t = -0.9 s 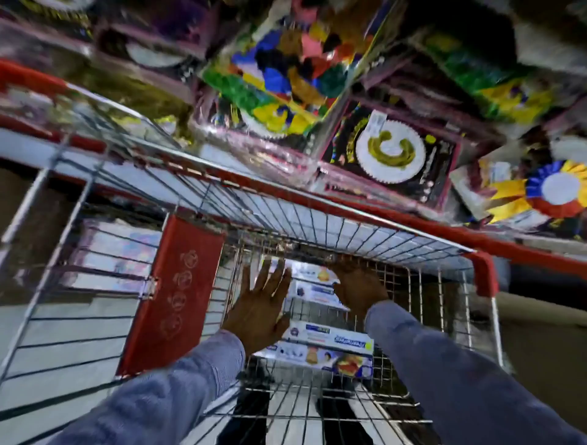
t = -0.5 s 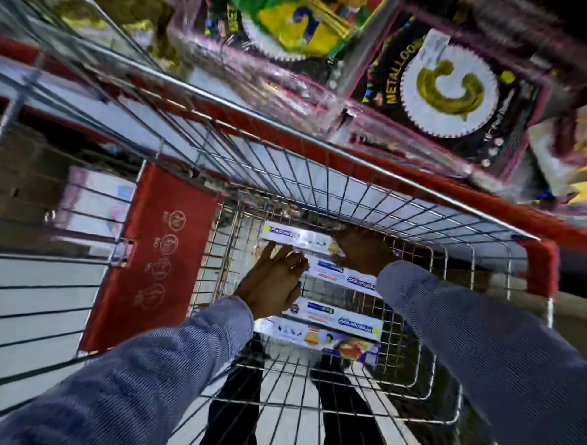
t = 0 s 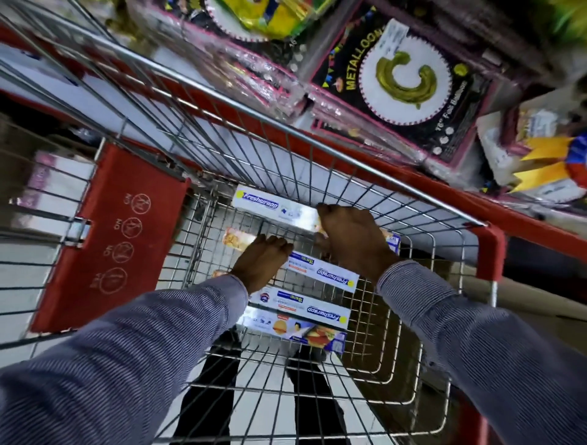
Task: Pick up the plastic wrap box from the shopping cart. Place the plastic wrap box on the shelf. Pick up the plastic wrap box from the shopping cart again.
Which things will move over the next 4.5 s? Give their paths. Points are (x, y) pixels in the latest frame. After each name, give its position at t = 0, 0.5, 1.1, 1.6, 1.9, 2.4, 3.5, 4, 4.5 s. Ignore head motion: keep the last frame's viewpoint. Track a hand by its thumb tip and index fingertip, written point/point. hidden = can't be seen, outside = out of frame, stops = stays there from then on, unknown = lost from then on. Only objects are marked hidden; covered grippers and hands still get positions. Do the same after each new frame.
white and blue plastic wrap box: (290, 261) (268, 220) hidden hidden hidden hidden hidden hidden hidden
white and blue plastic wrap box: (283, 301) (283, 301) (283, 301) (283, 301) (283, 301) (283, 301) (283, 301) (277, 300) (300, 257)
left hand: (273, 256)/(289, 243) (202, 237)/(267, 124) unknown

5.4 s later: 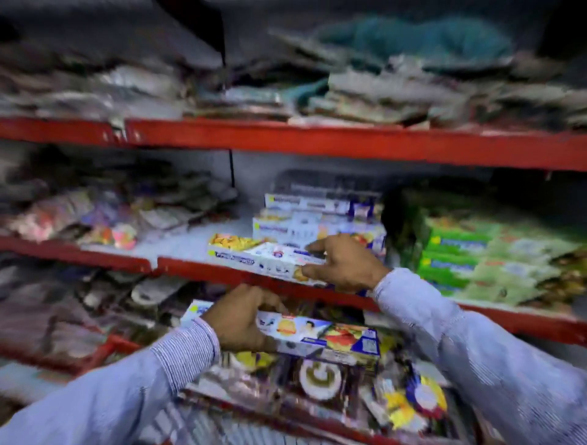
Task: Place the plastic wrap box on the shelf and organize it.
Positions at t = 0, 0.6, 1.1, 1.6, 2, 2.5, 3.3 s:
white and blue plastic wrap box: (289, 262) (323, 210) (323, 207) (322, 201) stops
white and blue plastic wrap box: (283, 332) (307, 254) (318, 223) (321, 212) stops
left hand: (278, 349)/(282, 319) (305, 261)/(311, 242) (318, 229)/(324, 213) (320, 216)/(322, 203) (315, 215)/(320, 202) (304, 232)/(303, 198) (304, 233)/(306, 207)
right hand: (299, 270)/(310, 258) (328, 210)/(329, 197) (341, 192)/(336, 191) (351, 208)/(351, 207) (348, 213)/(349, 201) (334, 235)/(344, 203) (328, 233)/(339, 203)

